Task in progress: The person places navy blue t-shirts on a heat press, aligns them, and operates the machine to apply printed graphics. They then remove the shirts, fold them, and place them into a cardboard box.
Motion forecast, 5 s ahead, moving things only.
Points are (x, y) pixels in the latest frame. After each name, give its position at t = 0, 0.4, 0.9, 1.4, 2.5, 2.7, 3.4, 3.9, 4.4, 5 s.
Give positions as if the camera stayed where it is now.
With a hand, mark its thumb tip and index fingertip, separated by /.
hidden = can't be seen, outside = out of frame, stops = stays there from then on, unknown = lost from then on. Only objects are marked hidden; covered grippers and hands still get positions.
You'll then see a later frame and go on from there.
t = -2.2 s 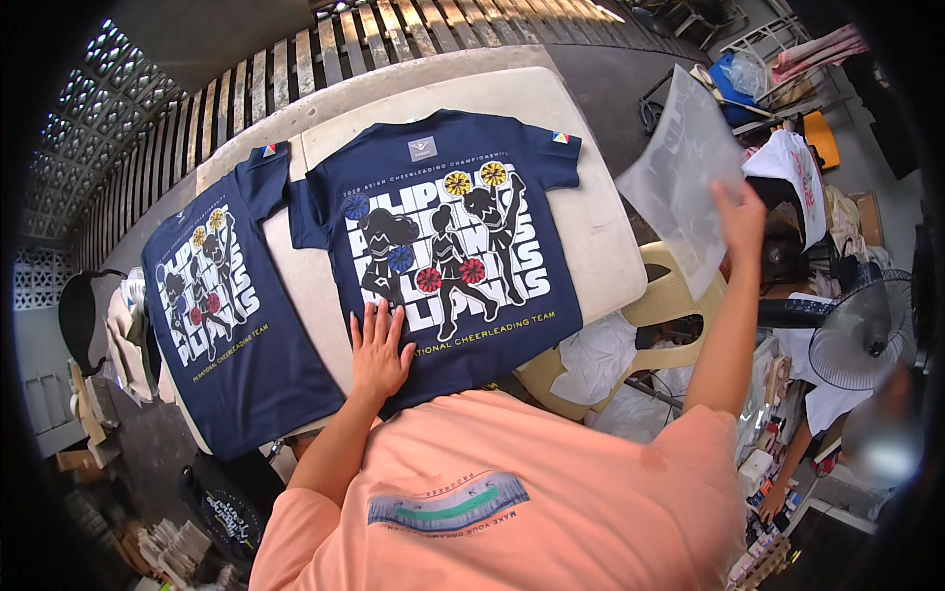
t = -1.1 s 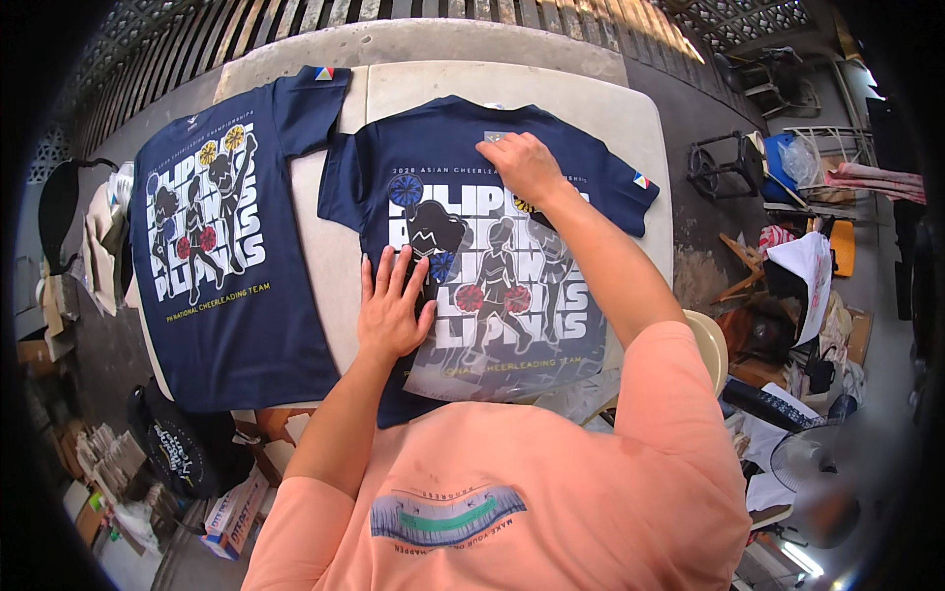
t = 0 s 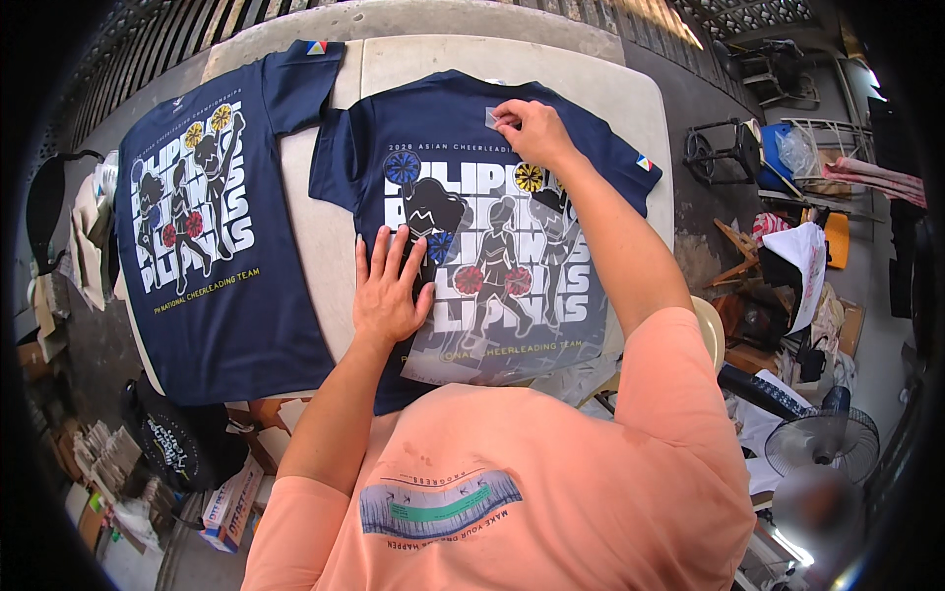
navy t-shirt with cheerleading prints: (480, 233) (480, 233) (480, 233) (480, 233) (480, 233) (480, 233) (577, 339) (423, 567) outside outside
large translucent transfer film: (505, 295) (505, 295) (505, 295) (508, 309) (573, 468) (573, 468) hidden hidden hidden hidden
small square clear film: (498, 118) (534, 99) hidden hidden hidden hidden hidden hidden hidden hidden
right hand: (502, 127)/(498, 116) (551, 93)/(554, 86) (506, 156)/(488, 123) (580, 337)/(593, 348) (554, 498)/(541, 477) (556, 483)/(537, 478) (583, 446)/(569, 420) outside outside outside

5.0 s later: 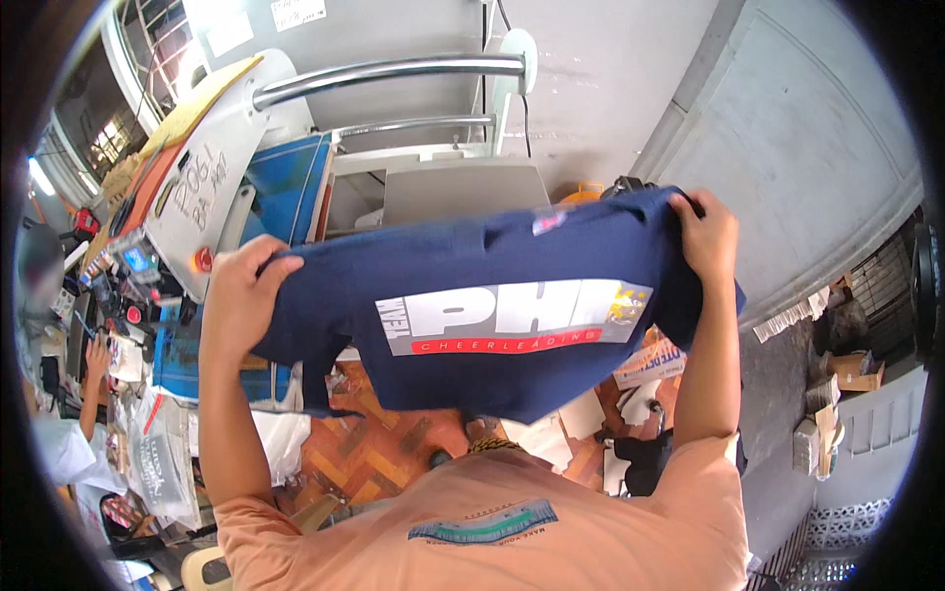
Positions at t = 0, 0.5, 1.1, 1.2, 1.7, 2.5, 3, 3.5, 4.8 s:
navy t-shirt with cheerleading prints: (495, 318) (468, 244) (471, 277) (470, 276) (474, 273) (476, 265) (474, 278) (474, 280) (488, 257)
clear transfer film strip: (509, 316) (462, 201) (450, 213) (453, 213) (660, 211) (568, 215) (614, 338) (601, 383) (437, 526)
left hand: (294, 270)/(284, 268) (362, 142)/(350, 130) (400, 321)/(392, 302) (403, 323)/(393, 301) (381, 233)/(379, 224) (397, 158)/(391, 149) (408, 307)/(386, 281) (368, 360)/(373, 366) (448, 496)/(440, 444)
right hand: (675, 194)/(682, 200) (531, 127)/(545, 124) (380, 248)/(375, 244) (393, 220)/(384, 214) (700, 170)/(703, 168) (557, 171)/(565, 171) (582, 349)/(595, 350) (593, 354)/(600, 359) (451, 474)/(436, 472)

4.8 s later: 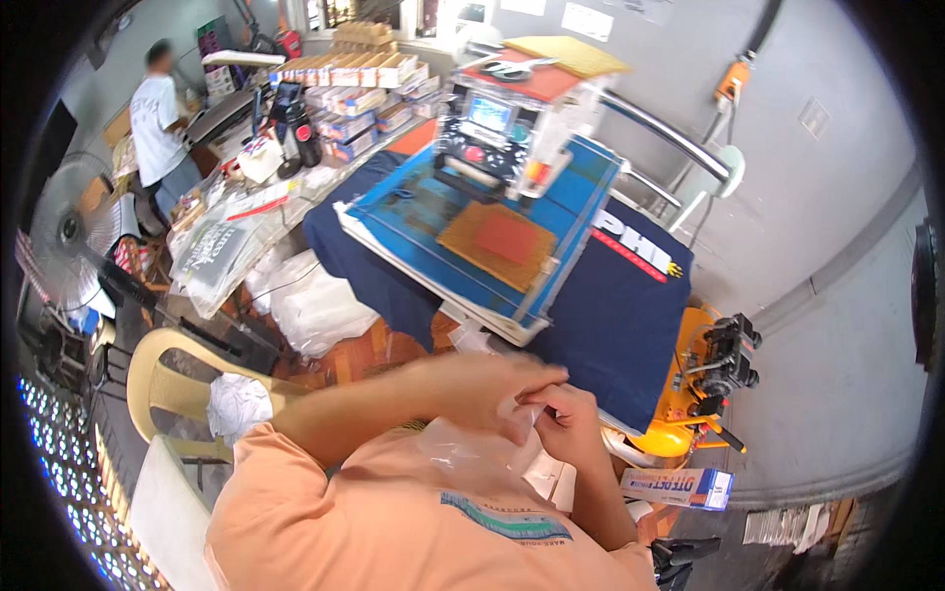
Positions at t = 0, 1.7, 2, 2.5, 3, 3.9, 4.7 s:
plain navy t-shirt with neck label: (362, 259) (409, 240) (418, 249) (418, 249) (418, 249) (386, 298) (371, 317)
small red silicone pad: hidden hidden hidden (458, 167) (574, 326) stops
left hand: (522, 416)/(554, 368) (365, 178)/(369, 176) (435, 166)/(440, 164) (451, 157)/(460, 157) (515, 208)/(528, 212) (324, 192)/(335, 170) (297, 198)/(302, 196)
right hand: (527, 407)/(521, 395) (533, 178)/(575, 172) (225, 77)/(225, 20) (205, 74)/(219, 31) (323, 256)/(361, 238) (320, 214)/(319, 217) (319, 273)/(340, 253)

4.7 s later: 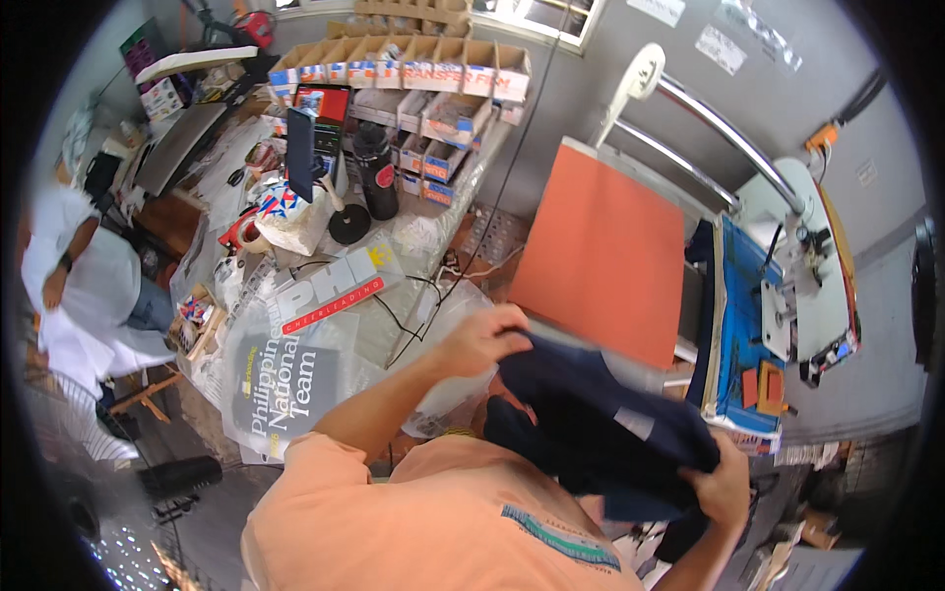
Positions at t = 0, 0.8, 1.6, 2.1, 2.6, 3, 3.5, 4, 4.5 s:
plain navy t-shirt with neck label: (605, 428) (571, 296) (578, 284) (579, 278) (597, 281) (547, 273) (515, 234) (560, 148) (561, 206)
left hand: (523, 345)/(526, 338) (591, 202)/(589, 198) (687, 285)/(678, 295) (695, 298)/(692, 299) (649, 284)/(649, 278) (540, 197)/(531, 193) (521, 141)/(520, 136) (553, 118)/(555, 113) (544, 219)/(547, 210)
right hand: (682, 470)/(699, 445) (700, 296)/(704, 302) (686, 313)/(688, 324) (693, 311)/(693, 304) (679, 278)/(657, 264) (659, 258)/(633, 250) (638, 194)/(630, 200) (637, 149)/(637, 138) (616, 233)/(615, 227)

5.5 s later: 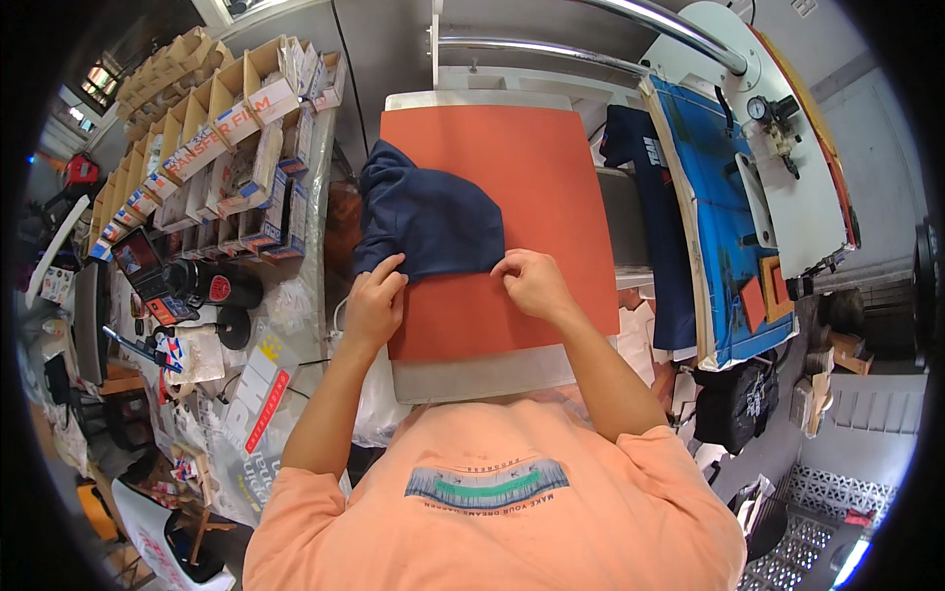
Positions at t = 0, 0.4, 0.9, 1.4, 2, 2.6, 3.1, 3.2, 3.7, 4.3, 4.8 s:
small Philippine flag transfer: hidden hidden hidden hidden hidden hidden hidden hidden hidden (174, 351) (132, 386)
left hand: (401, 288)/(404, 282) (444, 246)/(434, 213) (444, 253)/(433, 215) (440, 258)/(433, 216) (439, 262)/(435, 218) (441, 268)/(444, 223) (451, 267)/(443, 224) (416, 253)/(405, 227) (242, 381)/(240, 380) (179, 356)/(169, 355) (138, 401)/(139, 391)
right hand: (512, 276)/(498, 274) (509, 267)/(496, 254) (463, 240)/(462, 226) (491, 236)/(484, 195) (486, 175)/(484, 164) (479, 271)/(481, 216) (493, 267)/(487, 236) (495, 267)/(489, 237) (497, 265)/(492, 234) (511, 259)/(502, 228) (504, 259)/(498, 231)

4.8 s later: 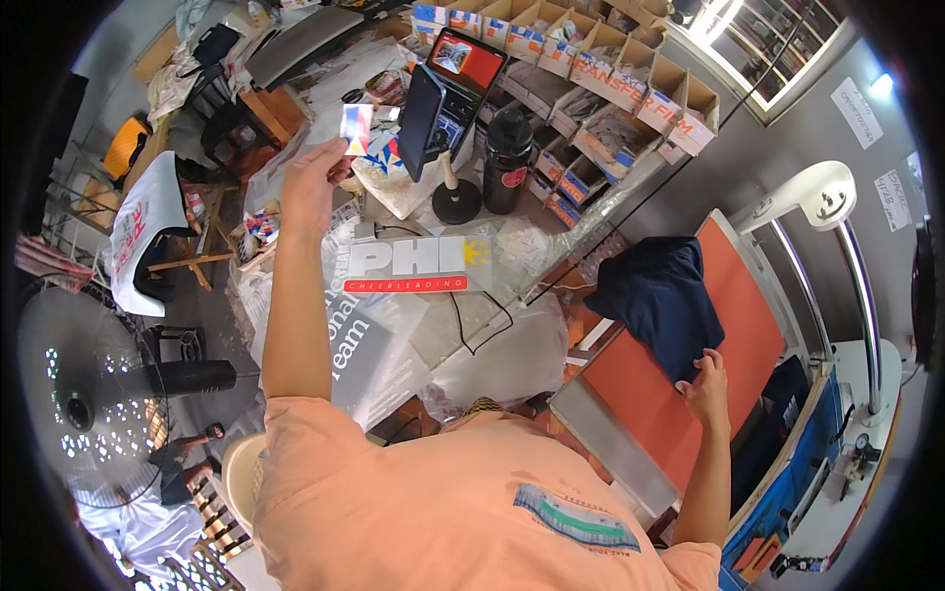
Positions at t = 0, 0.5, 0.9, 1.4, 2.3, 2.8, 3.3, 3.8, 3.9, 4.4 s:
small Philippine flag transfer: (356, 129) (575, 203) (676, 295) (683, 345) (683, 357) stops
left hand: (339, 144)/(345, 139) (539, 225)/(548, 194) (649, 297)/(656, 272) (665, 336)/(670, 325) (673, 363)/(683, 351) stops
right hand: (682, 385)/(698, 366) (676, 384)/(693, 362) (675, 383)/(693, 361) (691, 381)/(706, 369) (679, 385)/(683, 382) (678, 385)/(682, 382) unknown

